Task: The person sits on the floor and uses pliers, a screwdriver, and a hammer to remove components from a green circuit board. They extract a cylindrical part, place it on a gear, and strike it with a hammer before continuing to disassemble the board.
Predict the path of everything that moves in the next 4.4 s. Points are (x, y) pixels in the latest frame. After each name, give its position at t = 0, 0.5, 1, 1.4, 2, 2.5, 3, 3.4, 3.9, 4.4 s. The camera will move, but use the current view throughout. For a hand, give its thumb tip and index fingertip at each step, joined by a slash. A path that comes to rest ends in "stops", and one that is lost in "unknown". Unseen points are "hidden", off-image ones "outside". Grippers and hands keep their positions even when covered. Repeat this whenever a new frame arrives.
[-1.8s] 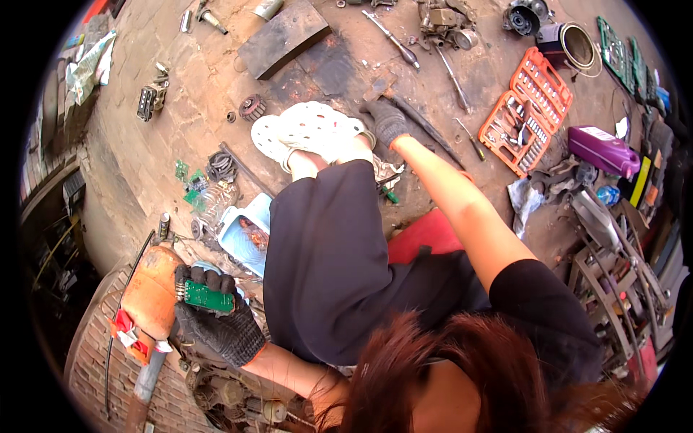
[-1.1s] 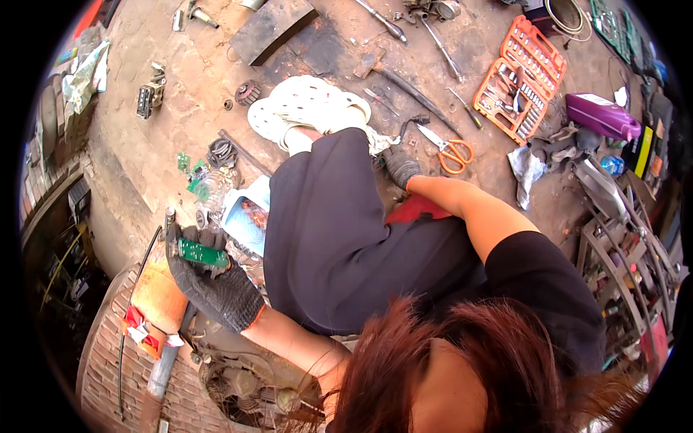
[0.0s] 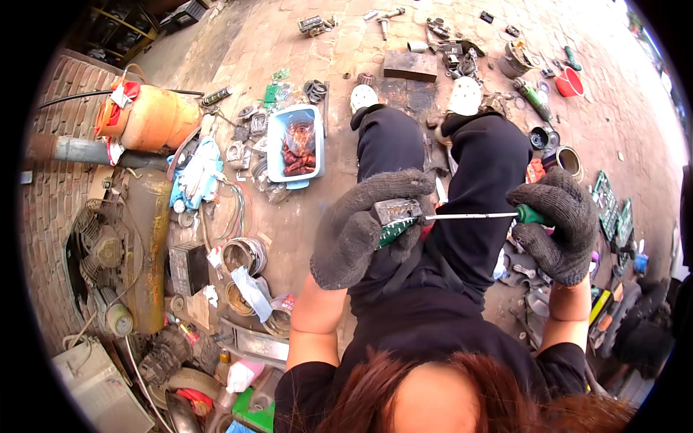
green circuit board module: (396, 219) (418, 201) (428, 156) (436, 156) (422, 178) (428, 201) (425, 201) (429, 201) (354, 99) (376, 68)
long green-handled screwdriver: (500, 215) (507, 208) (496, 175) (498, 168) (482, 169) (485, 178) (482, 185) (485, 185) (474, 113) (405, 122)
orange-handled scissors: (441, 192) (441, 192) (441, 192) (441, 192) (441, 192) (441, 192) (441, 192) (441, 192) (441, 192) (450, 218)
left hand: (364, 219)/(411, 178) (406, 209)/(421, 171) (423, 159)/(426, 140) (442, 159)/(429, 141) (418, 168)/(420, 169) (427, 178)/(429, 186) (425, 181)/(429, 190) (440, 179)/(441, 196) (339, 70)/(376, 73) (350, 46)/(373, 57)
right hand: (508, 236)/(521, 195) (513, 235)/(525, 190) (509, 211)/(513, 168) (509, 202)/(512, 166) (492, 190)/(500, 176) (498, 189)/(495, 179) (493, 198)/(490, 184) (495, 199)/(490, 190) (491, 130)/(491, 118) (440, 221)/(441, 222)

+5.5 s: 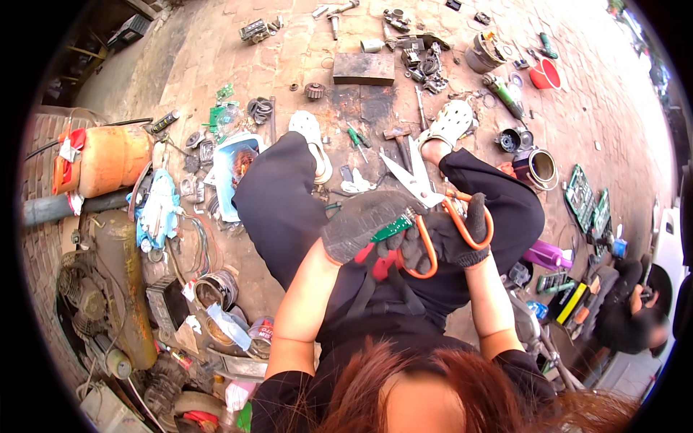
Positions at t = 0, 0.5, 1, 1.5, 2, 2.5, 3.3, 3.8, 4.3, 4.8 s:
green circuit board module: (394, 227) (385, 245) (374, 268) (378, 276) (374, 270) (378, 268) (384, 265) (378, 261) (374, 256) (373, 255)
orange-handled scissors: (435, 204) (432, 206) (501, 247) (474, 277) (461, 274) (466, 269) (440, 247) (421, 272) (433, 241) (424, 242)
left hand: (398, 204)/(413, 209) (413, 232)/(424, 224) (357, 239)/(396, 237) (371, 256)/(394, 254) (369, 242)/(396, 248) (376, 238)/(398, 244) (383, 244)/(387, 242) (382, 239)/(384, 246) (375, 228)/(377, 240) (377, 225)/(383, 241)
right hand: (488, 195)/(426, 209) (445, 218)/(416, 187) (463, 255)/(471, 236) (434, 294)/(446, 277) (442, 284)/(444, 266) (435, 284)/(447, 268) (433, 278)/(427, 261) (429, 270)/(430, 256) (416, 263)/(417, 249) (421, 263)/(403, 242)

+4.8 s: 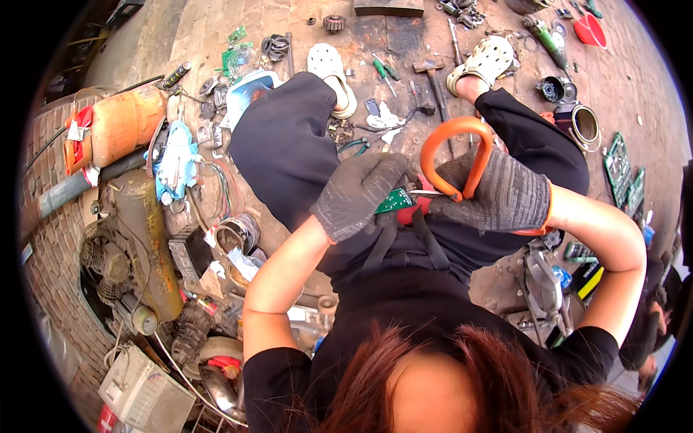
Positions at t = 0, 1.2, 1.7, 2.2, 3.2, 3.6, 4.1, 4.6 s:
green circuit board module: (395, 199) (397, 193) (388, 166) (395, 150) (379, 129) (402, 138) (389, 132) (386, 138)
orange-handled scissors: (457, 186) (484, 209) (459, 164) (432, 142) hidden hidden hidden hidden
left hand: (400, 163)/(408, 182) (381, 153)/(419, 176) (352, 128)/(401, 143) (338, 115)/(401, 100) (383, 138)/(364, 92) (411, 153)/(374, 99) (371, 138)/(380, 75) (363, 139)/(383, 79)
right hand: (450, 213)/(432, 186) (463, 207)/(452, 184) (431, 171)/(435, 147) (409, 139)/(413, 132) (427, 125)/(406, 121) (429, 125)/(415, 108) (399, 181)/(418, 146) (412, 180)/(419, 153)

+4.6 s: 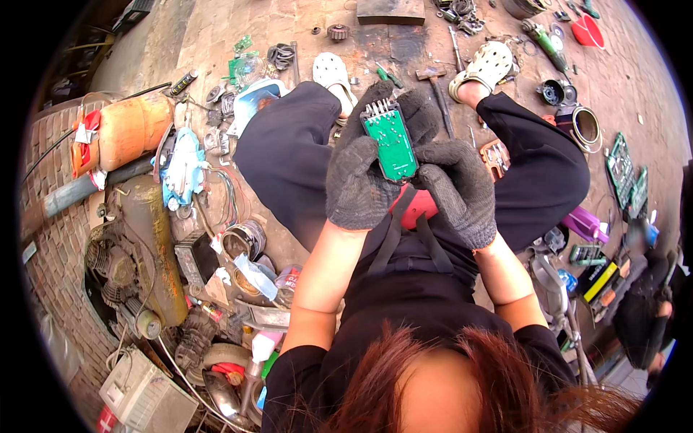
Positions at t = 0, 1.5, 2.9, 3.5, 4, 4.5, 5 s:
green circuit board module: (390, 141) (421, 167) (420, 159) (399, 161) (378, 121) (325, 48) (342, 54)
left hand: (368, 140)/(386, 85) (403, 155)/(409, 128) (417, 178)/(404, 138) (386, 173)/(388, 151) (368, 126)/(357, 98) (323, 43)/(324, 37) (337, 52)/(334, 48)
right hand: (415, 181)/(421, 155) (421, 165)/(421, 153) (436, 177)/(435, 143) (422, 189)/(413, 164) (407, 133)/(385, 140) (386, 99)/(390, 102) (399, 94)/(405, 89)

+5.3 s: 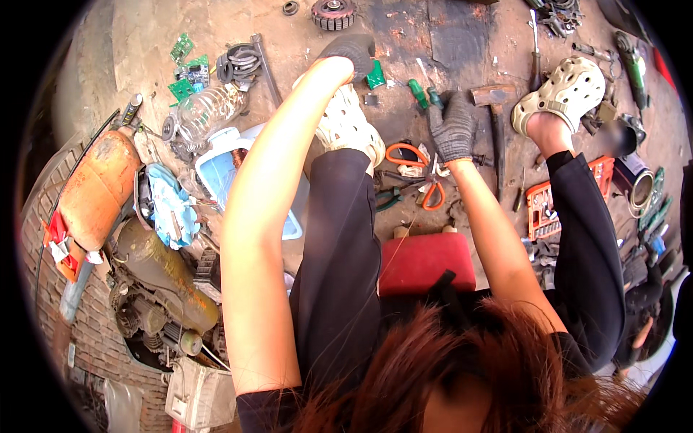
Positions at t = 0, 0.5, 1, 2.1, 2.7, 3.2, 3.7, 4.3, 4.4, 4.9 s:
dark green-handled screwdriver: (433, 93) (411, 84) (412, 85) hidden (403, 68) (411, 49) hidden hidden hidden (425, 100)
left hand: (370, 63)/(366, 51) (354, 60)/(355, 55) (357, 54)/(356, 50) (363, 53)/(360, 51) (363, 58)/(358, 55) (364, 52)/(364, 45) (361, 53)/(358, 48) (379, 73)/(389, 49) (391, 93)/(397, 60) (412, 97)/(414, 84)
right hand: (431, 105)/(441, 97) (405, 98)/(407, 87) (393, 93)/(394, 84) (388, 86)/(394, 80) (395, 67)/(403, 63) (405, 46)/(416, 50) (388, 76)/(395, 71) (382, 75)/(401, 60) (387, 76)/(402, 63) (450, 102)/(439, 91)

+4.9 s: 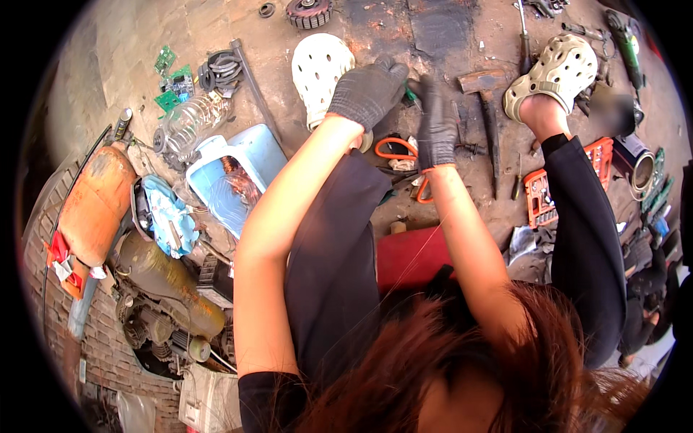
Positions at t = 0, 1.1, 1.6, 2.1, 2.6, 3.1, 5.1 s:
dark green-handled screwdriver: (409, 91) (376, 88) (388, 80) (378, 82) (351, 35) (402, 21) (385, 31)
rusty hammer with dark handle: (487, 106) (491, 119) (445, 147) (468, 104) (457, 99) (468, 95) (406, 63)
left hand: (396, 89)/(398, 75) (369, 90)/(379, 79) (372, 81)/(375, 70) (368, 84)/(368, 77) (372, 42)/(367, 28) (399, 32)/(403, 15) (383, 40)/(375, 11)
right hand: (436, 91)/(424, 80) (455, 137)/(452, 153) (414, 148)/(421, 141) (433, 123)/(439, 135) (430, 121)/(438, 121) (443, 118)/(450, 115) (421, 92)/(433, 93)

